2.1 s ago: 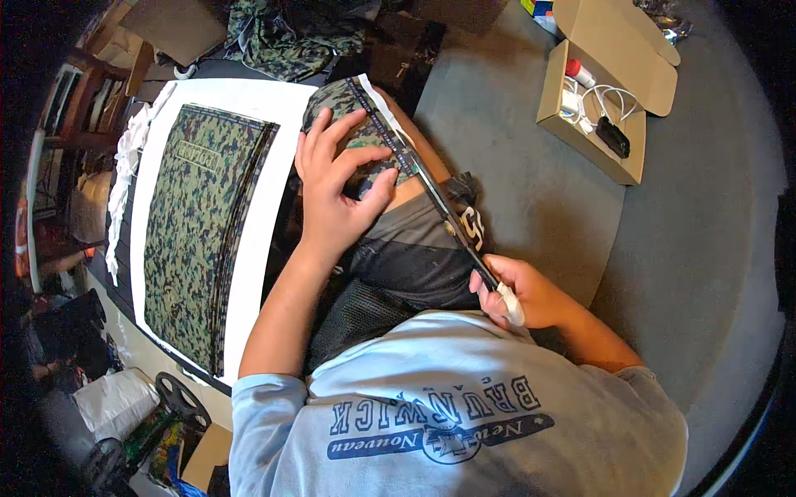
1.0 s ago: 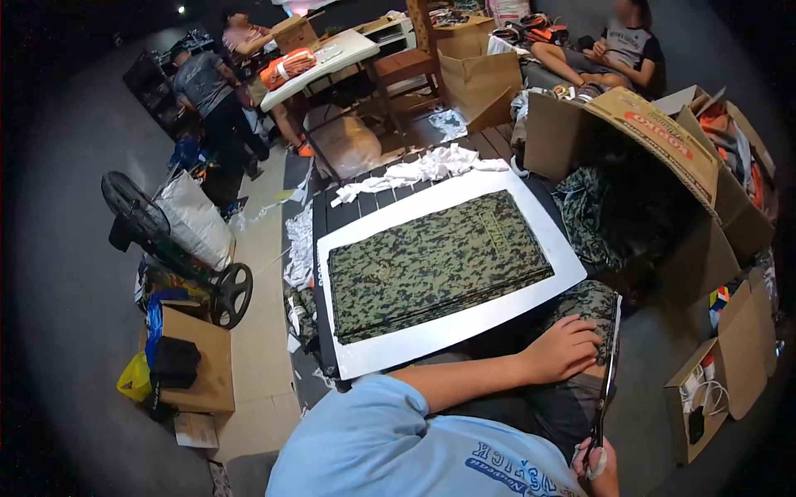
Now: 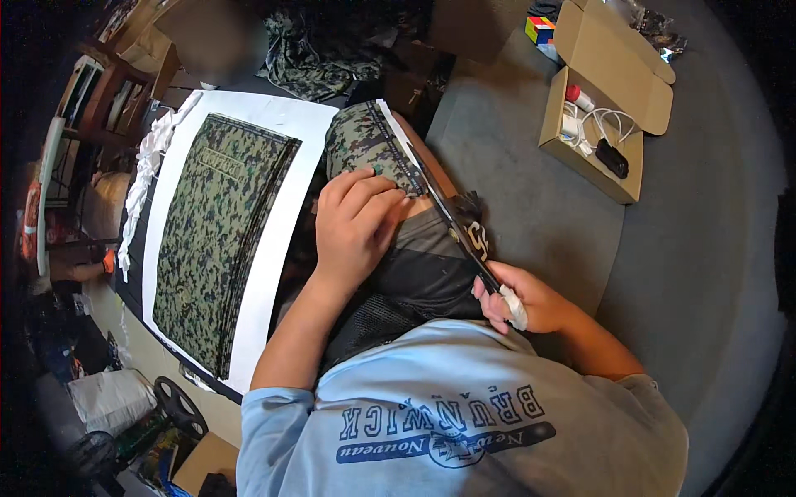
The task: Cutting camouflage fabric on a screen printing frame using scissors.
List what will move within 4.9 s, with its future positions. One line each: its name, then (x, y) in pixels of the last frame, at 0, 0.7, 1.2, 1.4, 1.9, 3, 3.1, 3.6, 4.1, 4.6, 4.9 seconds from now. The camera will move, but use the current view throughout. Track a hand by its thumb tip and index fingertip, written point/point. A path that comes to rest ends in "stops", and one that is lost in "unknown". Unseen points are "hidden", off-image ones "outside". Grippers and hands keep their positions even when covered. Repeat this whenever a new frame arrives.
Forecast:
large scissors with white-wrapped handle: (465, 242) (453, 236) (456, 233) (453, 231) (451, 230) (454, 231) (450, 226) (449, 226) (456, 229) (456, 222) (452, 219)
camouflage fabric piece: (371, 152) (368, 153) (370, 152) (369, 153) (371, 159) (376, 167) stops
left hand: (402, 205)/(399, 195) (406, 212)/(408, 200) (406, 215)/(408, 202) (404, 214)/(410, 203) (412, 225)/(415, 213) (424, 243)/(428, 232) (424, 243)/(428, 234) (413, 231)/(414, 214) (391, 217)/(390, 213) stops
right hand: (484, 307)/(483, 298) (463, 301)/(467, 297) (465, 296)/(471, 293) (463, 294)/(469, 292) (460, 291)/(468, 290) (458, 269)/(467, 274) (457, 263)/(468, 270) (457, 268)/(465, 273) (470, 274)/(473, 274) (470, 274)/(471, 268) (466, 270)/(469, 266)

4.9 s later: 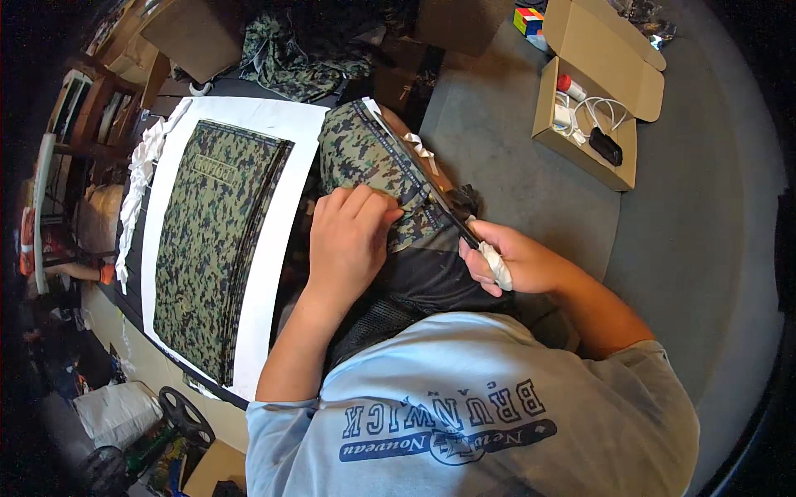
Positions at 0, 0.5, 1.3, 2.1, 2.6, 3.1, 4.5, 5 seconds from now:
camouflage fabric piece: (374, 168) (375, 170) (373, 172) (374, 169) (375, 168) (376, 171) (355, 170) (369, 166)
left hand: (391, 216)/(390, 210) (396, 230)/(400, 225) (415, 240)/(416, 233) (406, 217)/(402, 210) (389, 206)/(393, 199) (395, 214)/(402, 207) (381, 192)/(380, 183) (398, 203)/(399, 188)
right hand: (467, 264)/(470, 260) (465, 267)/(472, 263) (466, 264)/(474, 258) (452, 249)/(474, 250) (460, 251)/(479, 252) (462, 250)/(481, 248) (479, 254)/(475, 246) (476, 255)/(480, 247)

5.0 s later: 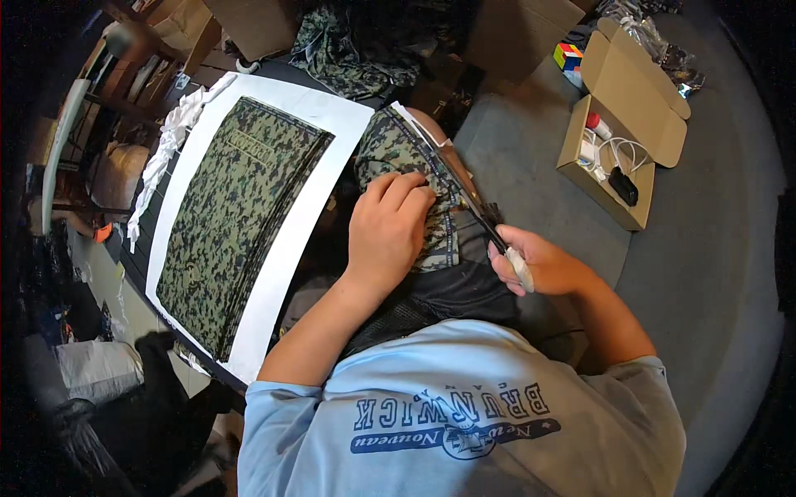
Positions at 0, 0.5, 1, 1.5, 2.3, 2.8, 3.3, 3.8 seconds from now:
large scissors with white-wrapped handle: (479, 214) (477, 213) (479, 208) (484, 197) (468, 200) (472, 203) stops
camouflage fabric piece: (404, 168) (402, 170) (400, 169) (392, 176) (390, 164) (399, 160) (402, 160) (384, 165)
left hand: (426, 208)/(430, 193) (433, 216)/(438, 205) (429, 217)/(433, 206) (443, 213)/(441, 200) (412, 182)/(412, 176) (422, 184)/(425, 175) (433, 198)/(437, 190) (442, 199)/(442, 188)
right hand: (492, 268)/(497, 261) (488, 260)/(497, 257) (497, 257)/(516, 251) (502, 237)/(506, 234) (489, 244)/(500, 248) (482, 242)/(493, 243) (489, 248)/(502, 251) (489, 247)/(499, 240)

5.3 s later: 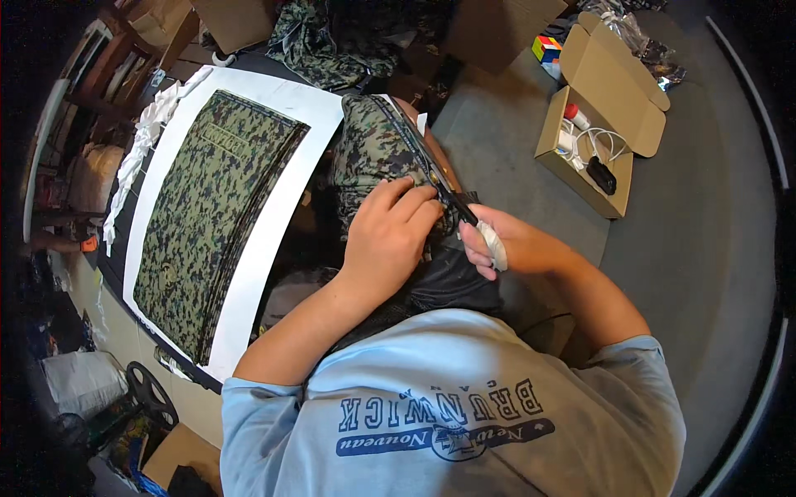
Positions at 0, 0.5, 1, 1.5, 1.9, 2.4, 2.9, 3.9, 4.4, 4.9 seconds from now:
large scissors with white-wrapped handle: (453, 201) (452, 199) (443, 196) (449, 195) (450, 192) (445, 189) (443, 192) (439, 172) (465, 227) (433, 228)
camouflage fabric piece: (383, 162) (384, 160) (380, 160) (376, 140) (386, 154) (400, 162) (389, 146) (377, 145) stops
left hand: (430, 217)/(435, 205) (433, 233)/(440, 216) (436, 231)/(442, 210) (403, 179)/(400, 172) (420, 196)/(417, 192) (400, 171)/(393, 171) (400, 161)/(389, 161) (382, 146)/(379, 133) (385, 155)/(370, 138) (385, 160)/(365, 143)
right hand: (459, 238)/(472, 242) (454, 229)/(472, 238) (444, 231)/(465, 240) (467, 248)/(477, 250) (459, 226)/(463, 246) (460, 218)/(453, 249) (451, 218)/(441, 252) (451, 190)/(449, 223) (486, 256)/(482, 286) (448, 280)/(456, 286)

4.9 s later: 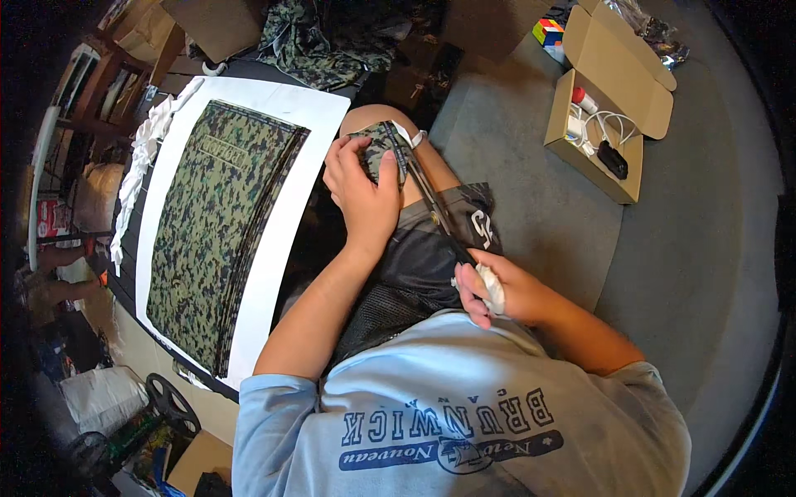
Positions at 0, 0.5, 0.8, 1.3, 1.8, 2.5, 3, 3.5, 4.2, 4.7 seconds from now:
large scissors with white-wrapped handle: (445, 229) (437, 226) (432, 213) (426, 200) (422, 198) (442, 182) (523, 144) (534, 138) (541, 139) (546, 139)
camouflage fabric piece: (381, 149) (379, 151) (378, 151) (377, 153) (378, 155) (395, 145) (403, 144) (390, 137) (433, 129) (416, 132)
right hand: (464, 282)/(472, 287) (444, 287)/(455, 285) (435, 261)/(449, 270) (430, 250)/(445, 254) (425, 244)/(444, 254) (464, 199)/(465, 219) (507, 146)/(508, 155) (509, 136)/(508, 133) (489, 131)/(493, 96) (396, 129)/(387, 114)

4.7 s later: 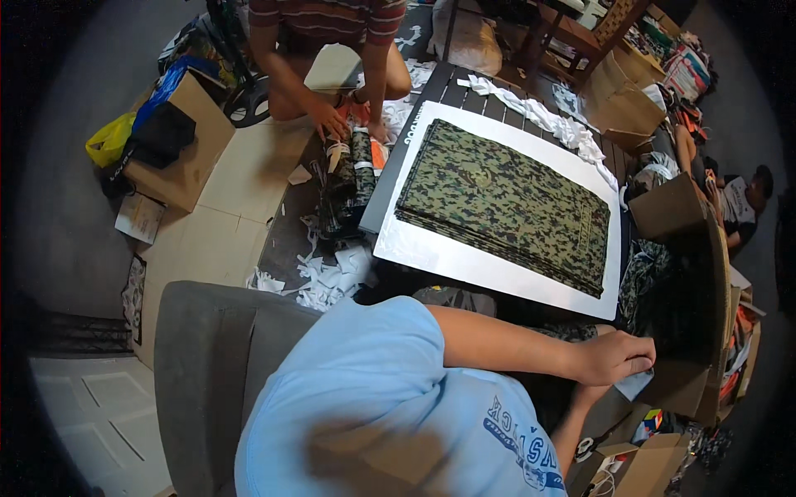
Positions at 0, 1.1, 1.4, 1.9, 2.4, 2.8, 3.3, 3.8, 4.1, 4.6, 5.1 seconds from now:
camouflage fabric piece: (626, 373) (574, 327) (576, 324) (570, 336) (611, 320) (608, 253) (609, 134) (596, 113) (575, 138) (630, 249) (567, 267)
left hand: (640, 375)/(644, 368) (596, 297)/(617, 293) (596, 280)/(613, 272) (570, 306)/(576, 295) (602, 224)/(607, 216) (534, 46)/(554, 28) outside outside outside (383, 78)/(390, 72) (510, 265)/(517, 279)
right hand: (606, 354)/(611, 345) (584, 365)/(593, 354) (583, 365)/(591, 356) (583, 370)/(591, 362) (634, 369)/(640, 354) (685, 319)/(691, 313) (732, 181)/(732, 182) (765, 224)/(762, 206) (751, 188)/(744, 176) (691, 349)/(691, 335) (529, 348)/(536, 333)

